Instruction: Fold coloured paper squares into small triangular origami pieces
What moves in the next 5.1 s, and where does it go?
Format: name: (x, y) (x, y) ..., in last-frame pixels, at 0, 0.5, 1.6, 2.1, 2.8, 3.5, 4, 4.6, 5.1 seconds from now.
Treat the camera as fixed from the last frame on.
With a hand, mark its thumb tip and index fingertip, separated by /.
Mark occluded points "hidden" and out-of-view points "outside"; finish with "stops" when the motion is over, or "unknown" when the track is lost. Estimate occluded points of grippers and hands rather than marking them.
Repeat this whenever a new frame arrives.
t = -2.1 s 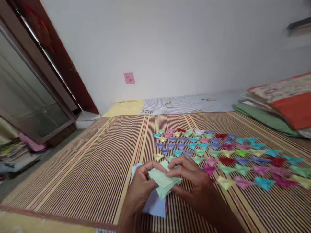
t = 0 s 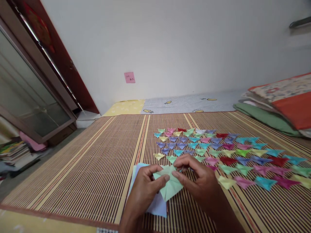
light green origami paper: (169, 181) (172, 185) (167, 173) (167, 173) (172, 173) (165, 173) (171, 180) (165, 173) (168, 169)
left hand: (172, 177)/(167, 181) (174, 181)/(169, 187) (169, 167)/(159, 173) (169, 167)/(158, 172) (161, 162)/(163, 156) (170, 170)/(167, 169) (179, 177)/(173, 184) (173, 176)/(168, 177) (172, 171)/(169, 168)
right hand: (176, 170)/(176, 170) (175, 169)/(179, 178) (175, 166)/(181, 178) (175, 167)/(179, 173) (176, 163)/(177, 171) (172, 166)/(175, 175) (172, 168)/(174, 177) (172, 176)/(174, 179) (171, 173)/(171, 176)

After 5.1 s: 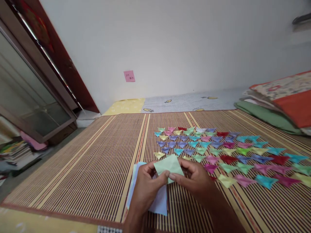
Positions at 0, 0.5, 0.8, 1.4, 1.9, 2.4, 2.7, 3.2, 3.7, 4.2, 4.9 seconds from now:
light green origami paper: (168, 168) (172, 169) (170, 167) (164, 163) (163, 162) (160, 162) (162, 161) (162, 160) (163, 162) (164, 164) (165, 167)
left hand: (172, 170)/(169, 167) (171, 170)/(169, 175) (172, 170)/(167, 174) (166, 164)/(161, 164) (166, 164)/(162, 163) (163, 163)/(161, 165) (164, 162)/(163, 170) (165, 161)/(162, 168) (164, 160)/(161, 166) (166, 161)/(159, 167) (169, 163)/(163, 167)
right hand: (171, 172)/(172, 175) (174, 173)/(176, 177) (173, 171)/(178, 177) (170, 164)/(170, 170) (170, 165)/(169, 164) (170, 165)/(169, 167) (171, 162)/(172, 169) (172, 162)/(174, 170) (172, 162)/(175, 171) (173, 163)/(175, 172) (172, 163)/(171, 168)

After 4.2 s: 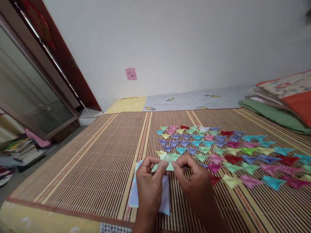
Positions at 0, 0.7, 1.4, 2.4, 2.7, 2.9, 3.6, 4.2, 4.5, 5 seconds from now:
light green origami paper: (167, 163) (168, 166) (169, 168) (171, 170) (171, 171) (171, 170) (172, 169) (172, 175) (167, 168) (165, 164)
left hand: (169, 160)/(162, 166) (171, 162)/(165, 166) (175, 164)/(167, 168) (176, 170)/(170, 165) (176, 168)/(169, 164) (175, 166)/(169, 165) (177, 166)/(171, 161) (181, 181)/(173, 181) (175, 171)/(170, 179) (170, 165)/(167, 175)
right hand: (176, 162)/(178, 171) (176, 162)/(174, 167) (175, 162)/(175, 167) (177, 164)/(184, 174) (176, 166)/(180, 174) (177, 165)/(182, 174) (178, 163)/(183, 172) (177, 168)/(184, 176) (173, 166)/(174, 165) (173, 164)/(175, 172)

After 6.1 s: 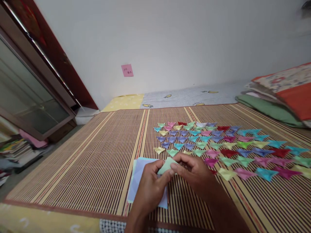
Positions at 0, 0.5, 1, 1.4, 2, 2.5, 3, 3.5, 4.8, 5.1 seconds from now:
light green origami paper: (168, 166) (173, 164) (169, 160) (167, 165) (165, 164) (166, 164) (170, 162) (166, 158) (168, 162) (168, 159)
left hand: (176, 168)/(171, 178) (175, 164)/(172, 180) (172, 163)/(169, 174) (166, 160)/(164, 169) (162, 159)/(160, 162) (162, 158)/(161, 161) (165, 158)/(161, 156) (166, 160)/(172, 158) (164, 163)/(170, 155) (169, 161)/(169, 157)
right hand: (171, 163)/(171, 168) (175, 156)/(178, 165) (172, 161)/(174, 165) (169, 163)/(177, 172) (167, 163)/(170, 167) (168, 161)/(171, 167) (170, 161)/(173, 167) (172, 159)/(170, 164) (176, 158)/(173, 160) (173, 158)/(171, 153)

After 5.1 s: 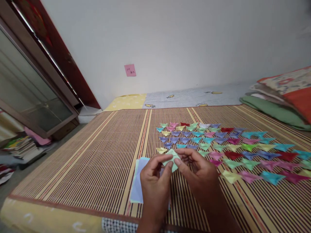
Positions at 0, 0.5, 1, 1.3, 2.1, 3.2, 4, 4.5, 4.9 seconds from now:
light green origami paper: (172, 160) (172, 162) (175, 163) (178, 162) (177, 165) hidden (163, 170) (162, 167) (158, 166)
left hand: (172, 162)/(172, 158) (166, 157)/(161, 153) (171, 158)/(171, 163) (173, 158)/(174, 163) (169, 156)/(170, 159) unknown
right hand: (177, 159)/(175, 154) (178, 157)/(180, 159) (175, 158)/(175, 162) (178, 157)/(174, 155) (179, 154)/(178, 157) (171, 164)/(168, 156) (172, 162)/(170, 166) (190, 151)/(186, 154) (168, 168)/(160, 162)

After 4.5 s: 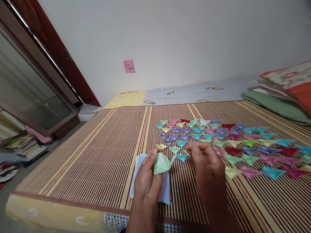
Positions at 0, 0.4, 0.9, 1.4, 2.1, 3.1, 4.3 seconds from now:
light green origami paper: (162, 164) (158, 162) (167, 159) (168, 160) (172, 163) (171, 162) (170, 159)
left hand: (157, 152)/(156, 150) (153, 152)/(153, 148) (165, 152)/(163, 149) (165, 152)/(165, 156) (168, 155)/(170, 154) (167, 165)/(166, 157) (167, 162)/(170, 156)
right hand: (190, 147)/(186, 150) (168, 164)/(159, 158) (172, 157)/(165, 153) (174, 155)/(170, 153) (178, 156)/(172, 155) (178, 167)/(172, 156) (176, 162)/(173, 161)

